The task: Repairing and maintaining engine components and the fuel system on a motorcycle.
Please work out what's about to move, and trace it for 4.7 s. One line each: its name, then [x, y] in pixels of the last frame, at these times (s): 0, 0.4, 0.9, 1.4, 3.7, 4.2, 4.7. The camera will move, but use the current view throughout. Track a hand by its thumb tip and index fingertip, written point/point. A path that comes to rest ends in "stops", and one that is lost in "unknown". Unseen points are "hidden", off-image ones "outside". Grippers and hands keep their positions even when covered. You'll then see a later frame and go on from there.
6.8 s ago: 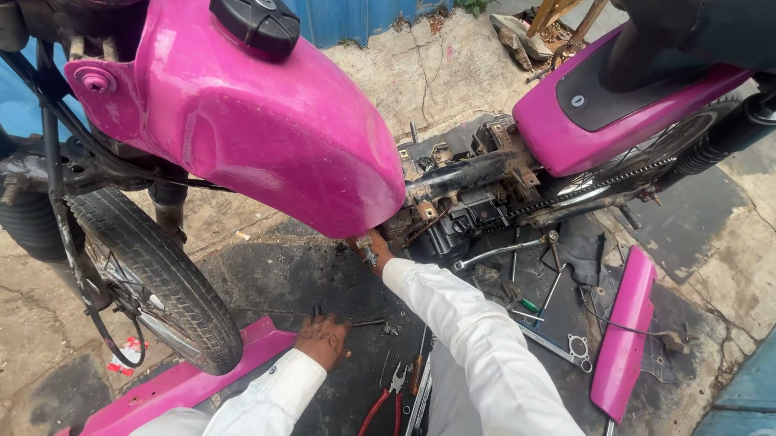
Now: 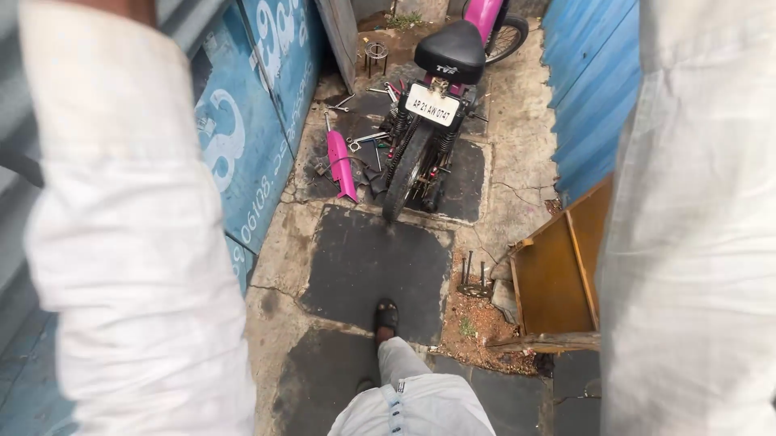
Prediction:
left hand: [321, 11]/outside [283, 278]/[279, 271] [256, 71]/[259, 74] outside unknown
right hand: [549, 28]/[547, 2] [405, 207]/[405, 201] [444, 78]/[448, 74] [454, 34]/[460, 36] [412, 37]/[414, 44] [408, 27]/[412, 33] [409, 26]/[412, 32]

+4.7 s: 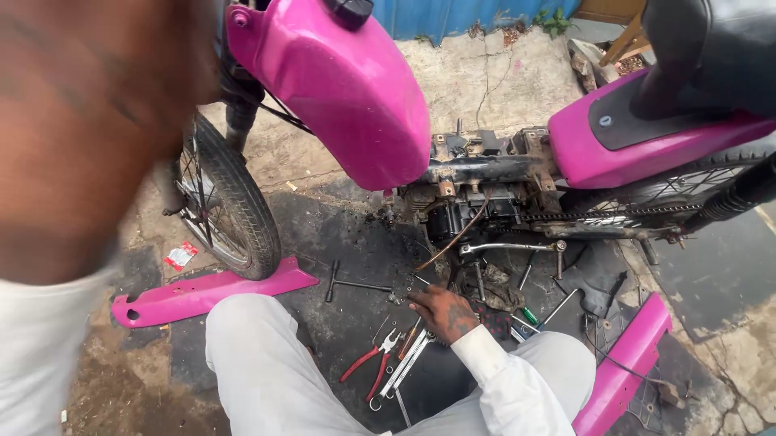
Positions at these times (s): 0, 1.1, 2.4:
small metal carburetor: [388, 211] [395, 218] [402, 231]
left hand: [281, 196]/[276, 88] [376, 224]/[378, 224] [397, 212]/[394, 203]
right hand: [413, 306]/[412, 296] [403, 239]/[401, 226] [465, 211]/[472, 159]

